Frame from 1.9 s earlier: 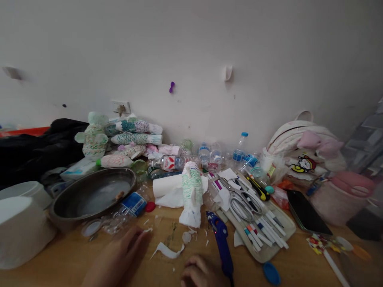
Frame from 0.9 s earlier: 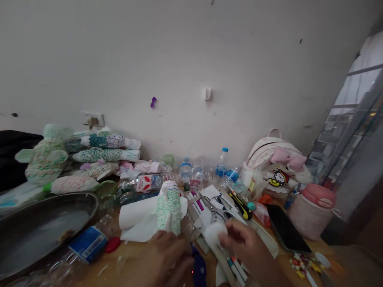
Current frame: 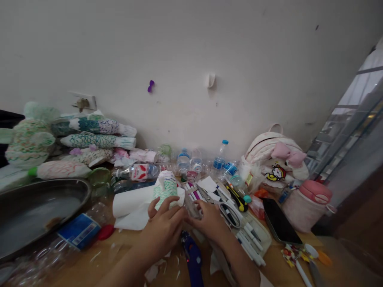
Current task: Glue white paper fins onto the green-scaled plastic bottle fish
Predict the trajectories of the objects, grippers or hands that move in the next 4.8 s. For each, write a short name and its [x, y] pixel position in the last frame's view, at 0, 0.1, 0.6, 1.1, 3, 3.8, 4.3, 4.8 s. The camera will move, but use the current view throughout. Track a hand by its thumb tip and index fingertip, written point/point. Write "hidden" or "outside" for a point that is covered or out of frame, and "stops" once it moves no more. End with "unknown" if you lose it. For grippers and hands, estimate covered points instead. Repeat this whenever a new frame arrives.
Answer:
green-scaled bottle fish: [165, 195] [165, 196] [163, 196] [153, 196] [138, 201] [139, 213] [130, 207] [130, 208]
white paper towel roll: [135, 203] [135, 203] [135, 203] [129, 203] [122, 201] [123, 203] [121, 198] [119, 199]
clear bottle with red label and white cap: [193, 206] [192, 204] [196, 195] [209, 179] [216, 176] stops
left hand: [177, 219]/[187, 220] [181, 225]/[191, 225] [174, 224]/[181, 226] [165, 212]/[169, 211] [130, 248]/[144, 237] [160, 225]/[175, 207] [163, 213]/[165, 218] [163, 219]/[167, 225]
right hand: [188, 215]/[193, 205] [186, 216]/[192, 203] [211, 193]/[214, 193] [230, 187]/[225, 188] [212, 249]/[207, 253] [193, 220]/[192, 220] [190, 211]/[187, 209] [193, 216]/[190, 216]

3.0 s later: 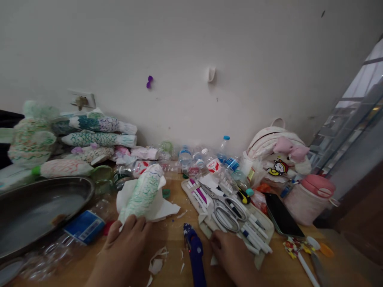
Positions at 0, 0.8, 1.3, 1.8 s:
green-scaled bottle fish: [141, 197] [142, 208] [134, 202] [133, 203]
left hand: [136, 241]/[148, 231] [163, 219]/[178, 202] [166, 208]/[168, 213] [166, 214]/[170, 219]
right hand: [215, 242]/[210, 245] [196, 214]/[195, 214] [193, 205]/[190, 204] [195, 210]/[193, 210]

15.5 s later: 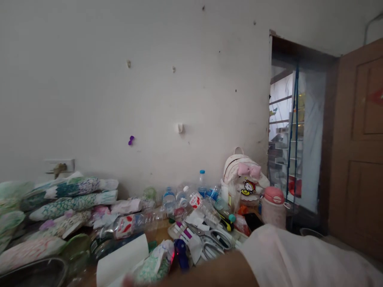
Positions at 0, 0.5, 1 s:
small clear bottle with blue label: [212, 194] [209, 182] [205, 170]

